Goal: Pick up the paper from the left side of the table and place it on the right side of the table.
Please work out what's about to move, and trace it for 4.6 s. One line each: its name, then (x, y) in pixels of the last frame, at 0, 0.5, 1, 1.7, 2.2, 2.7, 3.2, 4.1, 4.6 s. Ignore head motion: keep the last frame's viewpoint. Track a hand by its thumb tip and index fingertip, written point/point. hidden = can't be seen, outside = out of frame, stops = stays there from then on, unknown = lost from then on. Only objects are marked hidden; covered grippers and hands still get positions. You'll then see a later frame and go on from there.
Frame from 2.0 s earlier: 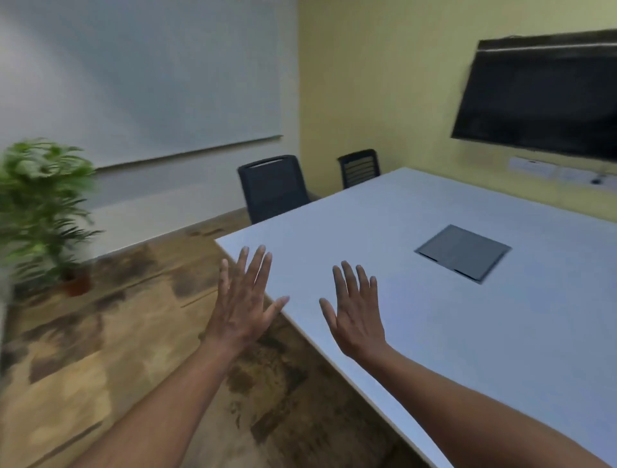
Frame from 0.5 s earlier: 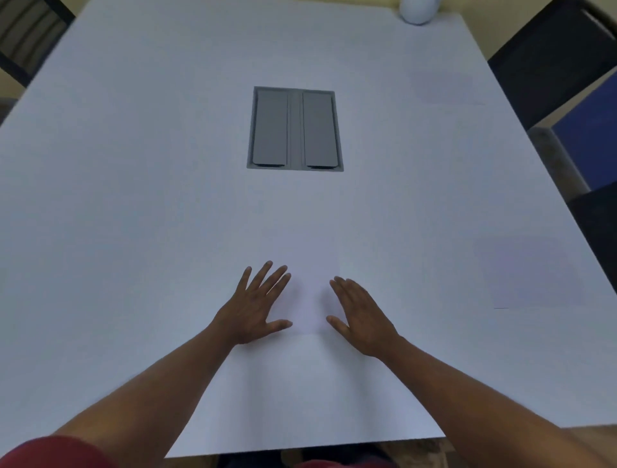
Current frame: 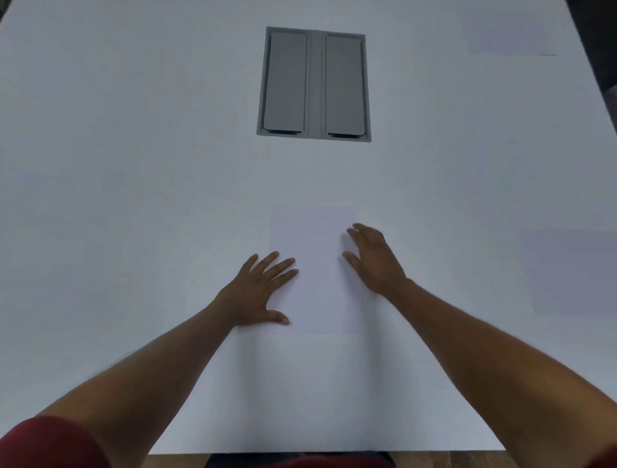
white paper sheet: (312, 269) (312, 269) (314, 269) (317, 275) (273, 302) (120, 393) outside outside outside
left hand: (291, 319)/(293, 266) (289, 318)/(291, 266) (288, 317)/(291, 266) (265, 240)/(256, 231) (212, 255)/(222, 256) outside outside unknown
right hand: (347, 255)/(354, 233) (345, 242)/(352, 216) (342, 241)/(358, 214) (352, 269)/(351, 257) (293, 345)/(301, 324) (159, 458)/(159, 439) outside outside outside

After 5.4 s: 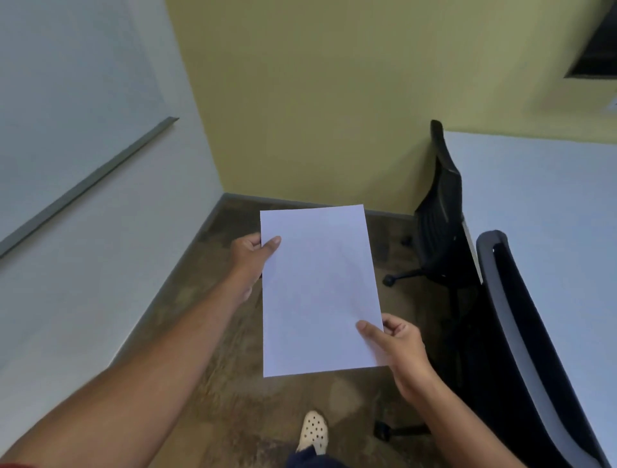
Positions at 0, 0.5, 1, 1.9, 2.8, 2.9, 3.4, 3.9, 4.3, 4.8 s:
white paper sheet: (319, 290) (351, 189) (402, 124) (512, 118) (505, 177) (505, 179) (505, 175) (511, 174) stops
left hand: (277, 239)/(280, 239) (336, 150)/(338, 153) (401, 95)/(402, 98) (506, 104)/(506, 106) (498, 170)/(507, 172) (497, 171)/(508, 172) (486, 168)/(498, 173) (480, 168)/(503, 176) stops
right hand: (360, 322)/(360, 320) (373, 218)/(373, 218) (407, 142)/(409, 144) (504, 136)/(505, 139) (485, 192)/(494, 199) (485, 194)/(494, 200) (491, 194)/(499, 200) (486, 187)/(504, 200) (487, 188)/(506, 200) (487, 196)/(508, 200)

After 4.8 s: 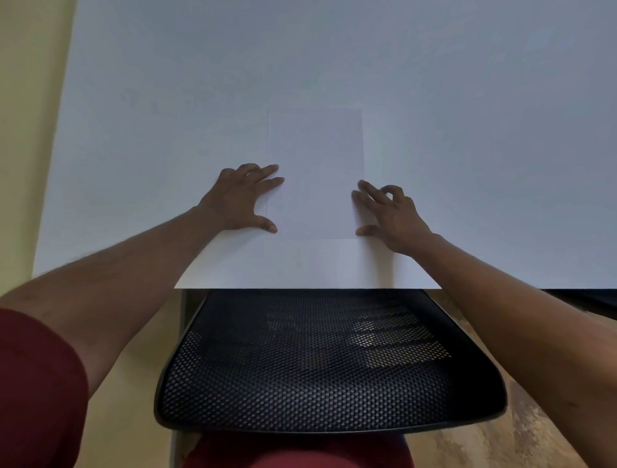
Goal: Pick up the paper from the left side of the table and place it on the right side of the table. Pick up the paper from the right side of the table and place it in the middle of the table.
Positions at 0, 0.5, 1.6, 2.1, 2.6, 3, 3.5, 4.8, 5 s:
white paper sheet: (315, 173) (316, 173) (351, 196) stops
left hand: (281, 230)/(280, 176) (282, 230)/(279, 176) (294, 203)/(284, 150) (553, 166)/(594, 71) outside outside outside outside outside
right hand: (356, 230)/(358, 193) (358, 232)/(359, 195) (384, 201)/(394, 166) outside outside unknown

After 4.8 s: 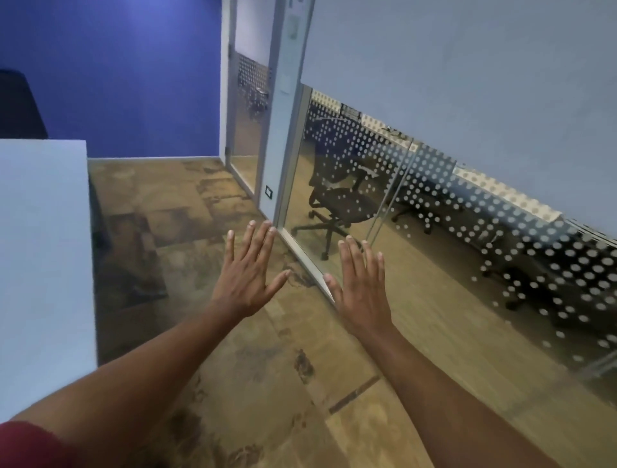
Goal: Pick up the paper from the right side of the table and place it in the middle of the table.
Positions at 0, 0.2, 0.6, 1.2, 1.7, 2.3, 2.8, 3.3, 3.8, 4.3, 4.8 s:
left hand: (288, 269)/(271, 228) (285, 235)/(268, 202) (235, 203)/(214, 180) (128, 211)/(84, 200) (40, 222)/outside outside outside outside outside outside outside
right hand: (328, 273)/(343, 244) (317, 233)/(329, 210) (261, 195)/(264, 176) (147, 192)/(133, 177) (54, 199)/(34, 187) outside outside outside outside outside outside

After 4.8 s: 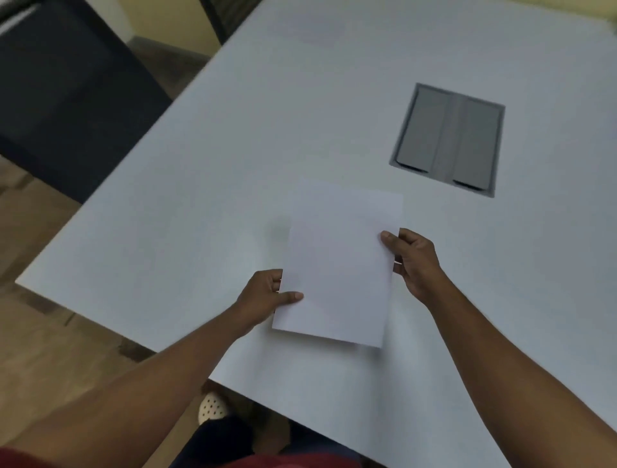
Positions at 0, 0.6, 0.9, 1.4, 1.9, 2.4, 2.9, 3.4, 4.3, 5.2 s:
white paper sheet: (339, 263) (99, 268) (5, 240) outside outside outside (39, 14) (136, 83) (183, 155) (189, 152)
left hand: (299, 300)/(301, 285) (48, 313)/(56, 292) outside outside outside outside outside (121, 56)/(136, 56) (178, 128)/(193, 129) (164, 123)/(201, 145)
right hand: (382, 235)/(378, 234) (109, 225)/(112, 227) (7, 192)/(19, 189) outside/(9, 75) (3, 34)/(24, 43) outside (26, 17)/(41, 27) (96, 106)/(110, 118) (152, 169)/(161, 184) (142, 159)/(174, 181)

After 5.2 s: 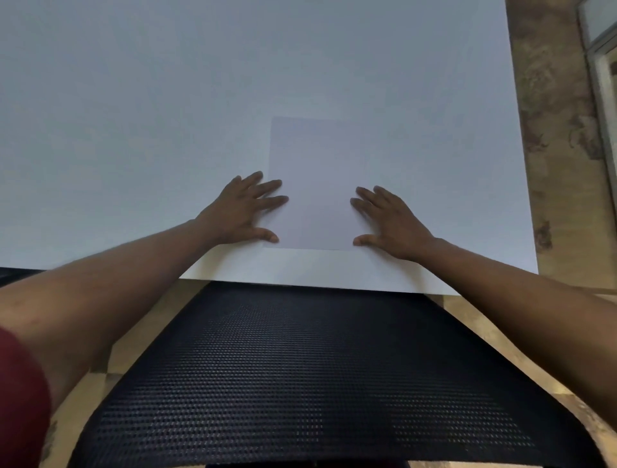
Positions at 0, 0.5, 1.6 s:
left hand: (283, 237)/(282, 199) (279, 236)/(282, 185) (280, 235)/(283, 183)

